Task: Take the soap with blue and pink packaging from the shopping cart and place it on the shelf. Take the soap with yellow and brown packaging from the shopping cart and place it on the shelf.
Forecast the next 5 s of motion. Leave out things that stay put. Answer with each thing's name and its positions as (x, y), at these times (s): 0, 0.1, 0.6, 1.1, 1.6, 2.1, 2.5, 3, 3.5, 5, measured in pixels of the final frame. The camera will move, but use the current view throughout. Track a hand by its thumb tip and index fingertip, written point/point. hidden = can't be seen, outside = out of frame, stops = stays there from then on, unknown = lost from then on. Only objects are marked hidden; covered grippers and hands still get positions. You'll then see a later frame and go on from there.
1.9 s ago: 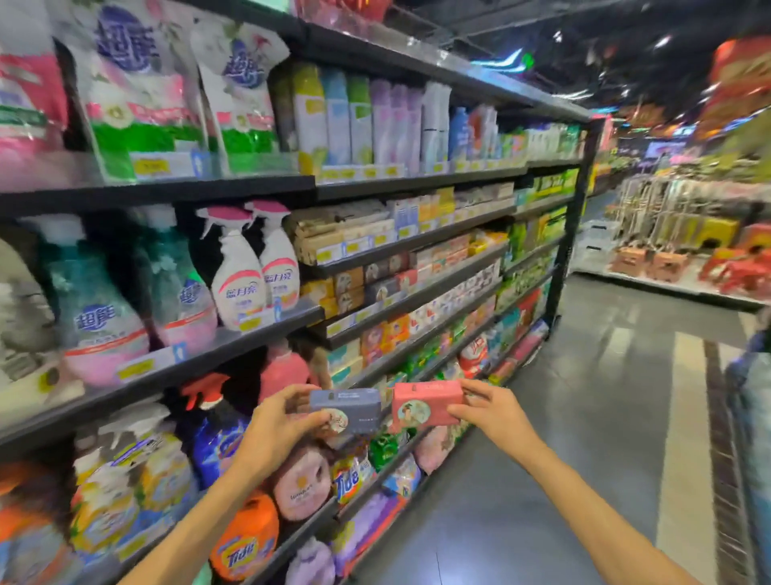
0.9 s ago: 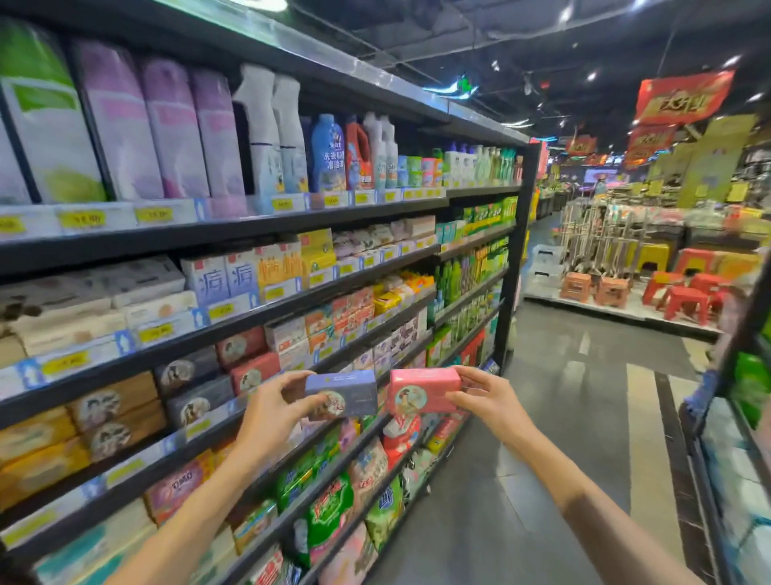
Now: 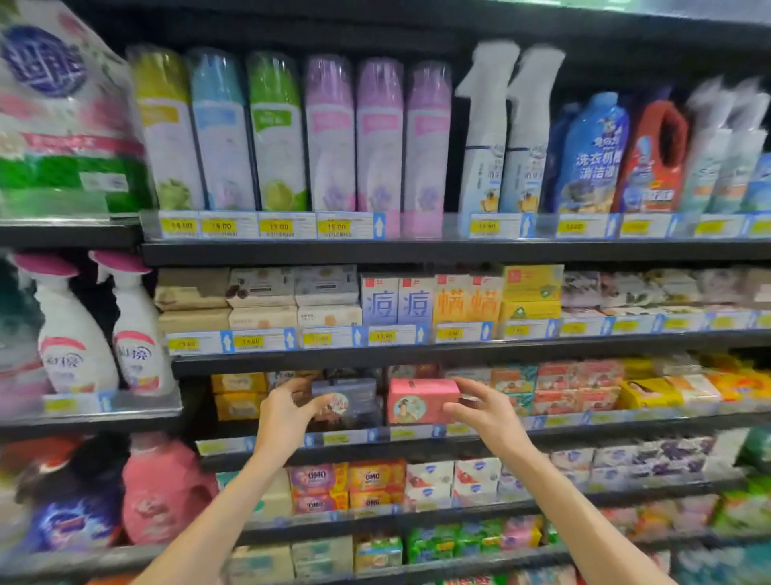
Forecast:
blue soap box: (345, 400) (345, 397) (351, 391) (353, 388) (353, 388) (354, 388) (351, 389) (351, 389) (351, 389) hidden
pink soap box: (423, 402) (420, 398) (417, 393) (416, 389) (415, 387) (412, 384) (412, 384) (412, 384) (412, 384) hidden
left hand: (336, 396)/(318, 382) (336, 393)/(320, 378) (335, 391)/(323, 392) (336, 390)/(326, 393) (336, 390)/(326, 389) (335, 392)/(325, 389) (357, 427)/(357, 398) (370, 435)/(366, 405) (265, 487)/(262, 457) unknown
right hand: (444, 408)/(450, 382) (441, 403)/(447, 377) (435, 395)/(441, 378) (437, 387)/(443, 367) (435, 393)/(447, 372) (397, 437)/(403, 401) (410, 437)/(416, 400) (413, 440)/(417, 405) (323, 475)/(317, 447) outside

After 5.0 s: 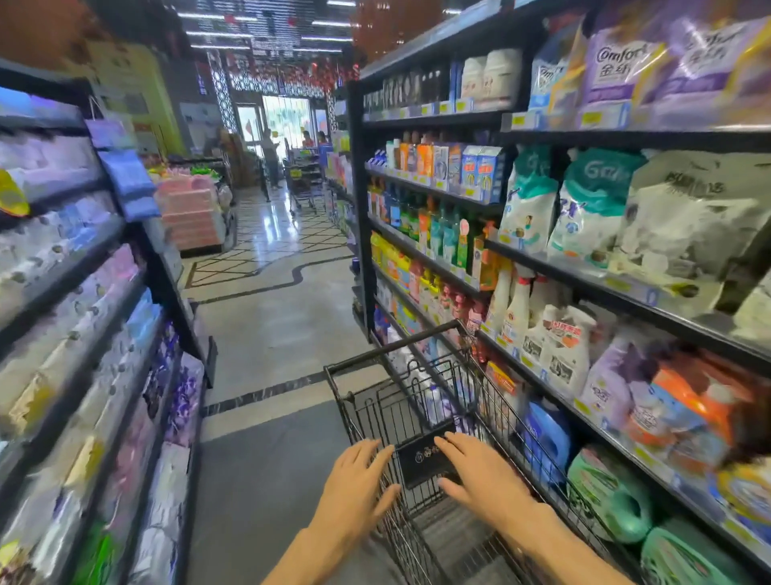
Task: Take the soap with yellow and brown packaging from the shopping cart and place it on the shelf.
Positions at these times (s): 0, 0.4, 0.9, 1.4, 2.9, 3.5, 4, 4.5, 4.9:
yellow soap box: (481, 492) (481, 492) (481, 492) (485, 493) (478, 460) (658, 514) hidden hidden hidden
brown soap box: (510, 524) (510, 524) (510, 524) (510, 524) (519, 513) outside hidden hidden hidden
left hand: (402, 483)/(395, 443) (463, 429)/(463, 414) (471, 458)/(472, 450) (488, 493)/(475, 475) (467, 458)/(470, 448) (619, 498)/(646, 479) unknown
right hand: (436, 476)/(437, 430) (500, 435)/(511, 415) (512, 480)/(533, 477) (506, 521)/(511, 544) (524, 520)/(534, 525) outside unknown

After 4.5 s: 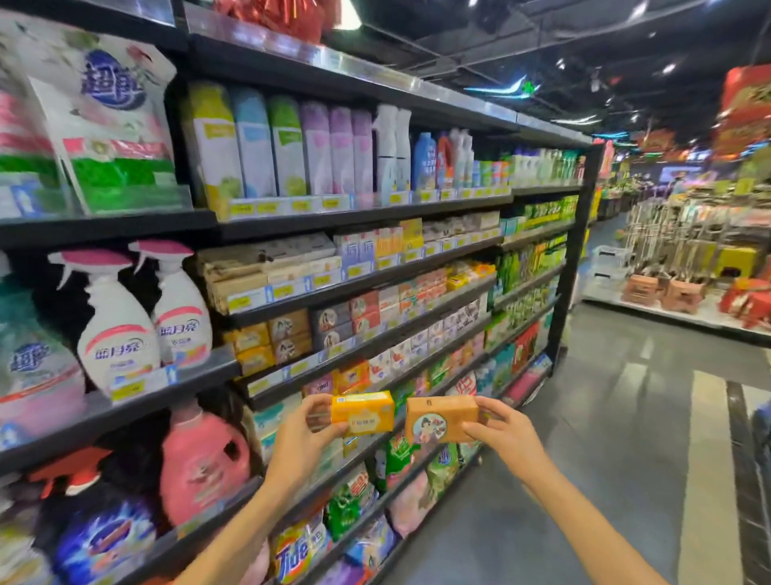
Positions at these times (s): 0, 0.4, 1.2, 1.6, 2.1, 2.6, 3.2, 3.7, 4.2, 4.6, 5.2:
yellow soap box: (363, 414) (325, 354) (271, 360) (259, 369) (259, 367) (262, 364) (256, 367) stops
brown soap box: (441, 420) (393, 361) (321, 341) (308, 345) (301, 353) stops
left hand: (349, 428)/(339, 404) (317, 360)/(306, 343) (264, 365)/(257, 353) (256, 373)/(245, 367) (259, 364)/(246, 368) (289, 383)/(272, 370) (286, 381)/(270, 367) (284, 390)/(271, 366) (283, 383)/(270, 366) (286, 381)/(272, 365) outside
right hand: (464, 431)/(470, 404) (411, 360)/(411, 343) (340, 332)/(339, 319) (327, 336)/(328, 325) (321, 343)/(320, 330) (317, 349)/(316, 340) (307, 366)/(296, 358) (293, 377)/(285, 367) (303, 365)/(299, 356) (310, 364)/(301, 357) (239, 529)/(221, 536)

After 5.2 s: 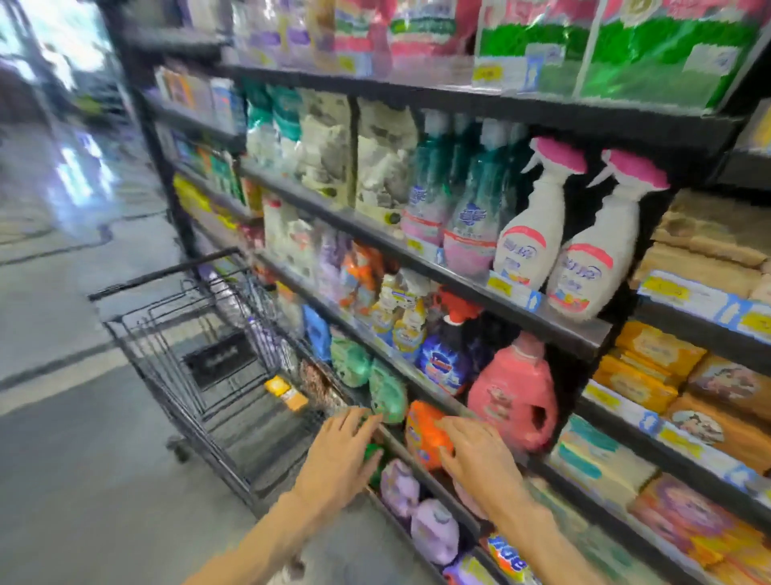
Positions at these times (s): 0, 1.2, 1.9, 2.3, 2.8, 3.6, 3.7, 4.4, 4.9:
yellow soap box: (278, 386) (278, 386) (278, 386) (283, 383) (266, 376) (257, 370) (257, 367) (296, 315) (396, 435)
brown soap box: (295, 399) (295, 399) (295, 399) (295, 399) (299, 397) (290, 412) (289, 411) (340, 395) outside
left hand: (378, 457)/(379, 423) (195, 352)/(201, 347) (272, 381)/(273, 375) (281, 388)/(278, 375) (261, 377)/(262, 369) (251, 373)/(253, 365) (250, 371)/(255, 362) (288, 315)/(308, 303) (377, 424)/(403, 400)
right hand: (443, 448)/(438, 435) (225, 354)/(238, 338) (277, 399)/(291, 391) (275, 390)/(287, 389) (290, 392)/(291, 394) (284, 403)/(294, 400) (285, 401)/(295, 396) (301, 395)/(327, 388) outside

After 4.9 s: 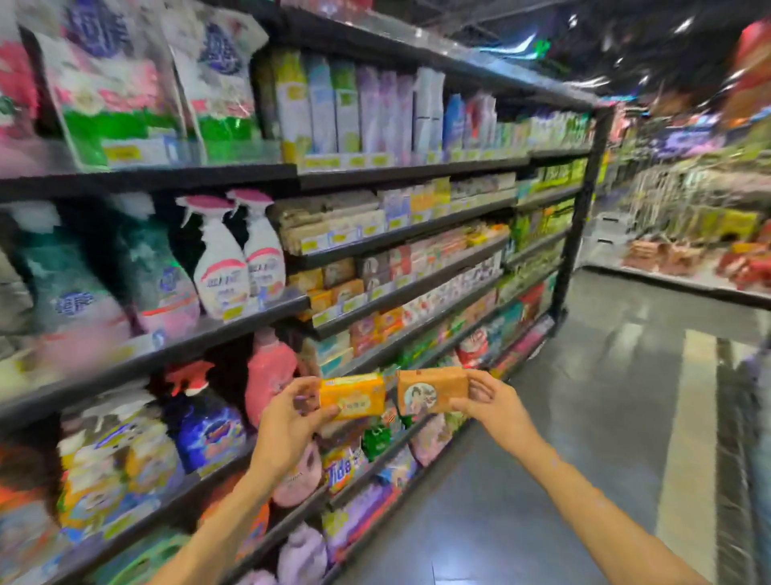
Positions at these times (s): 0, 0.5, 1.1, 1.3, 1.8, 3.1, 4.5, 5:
yellow soap box: (352, 396) (404, 318) (345, 283) (336, 281) (321, 283) (311, 288) stops
brown soap box: (432, 391) (465, 328) (395, 285) (383, 281) (369, 282) (352, 280) (344, 274) (345, 273)
left hand: (335, 416)/(323, 391) (398, 326)/(388, 313) (339, 289)/(329, 279) (328, 288)/(320, 276) (316, 296)/(303, 283) (326, 314)/(317, 290) (332, 316)/(318, 299) (336, 311)/(319, 296)
right hand: (458, 410)/(461, 381) (481, 338)/(482, 317) (407, 290)/(405, 277) (395, 285)/(392, 271) (381, 282)/(377, 271) (362, 279)/(362, 268) (348, 301)/(340, 280) (348, 299)/(341, 280)

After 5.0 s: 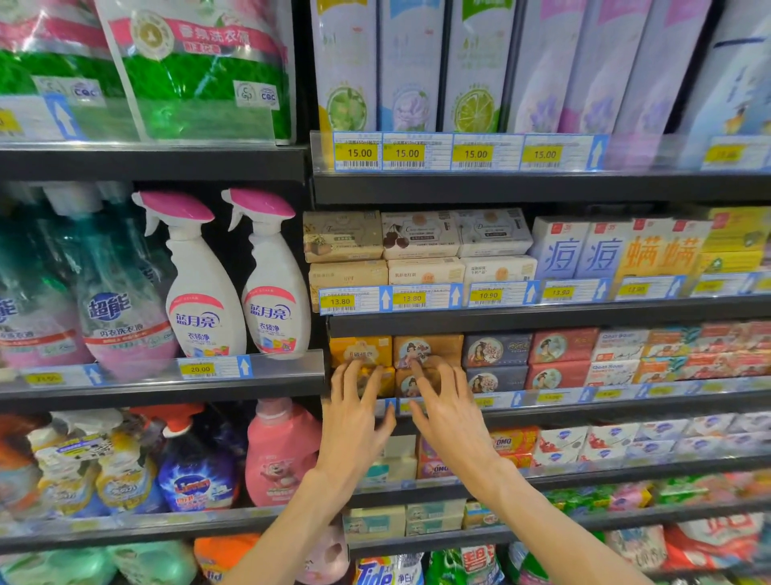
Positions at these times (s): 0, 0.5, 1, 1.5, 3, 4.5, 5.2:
left hand: (391, 410)/(377, 372) (389, 411)/(379, 374) (398, 425)/(389, 390) (397, 406)/(381, 367) (330, 350)/(331, 336) (405, 354)/(397, 328) (516, 407)/(515, 375)
right hand: (417, 399)/(422, 360) (419, 407)/(421, 366) (440, 415)/(433, 384) (417, 401)/(420, 360) (384, 347)/(392, 331) (451, 341)/(466, 330) (538, 401)/(542, 373)

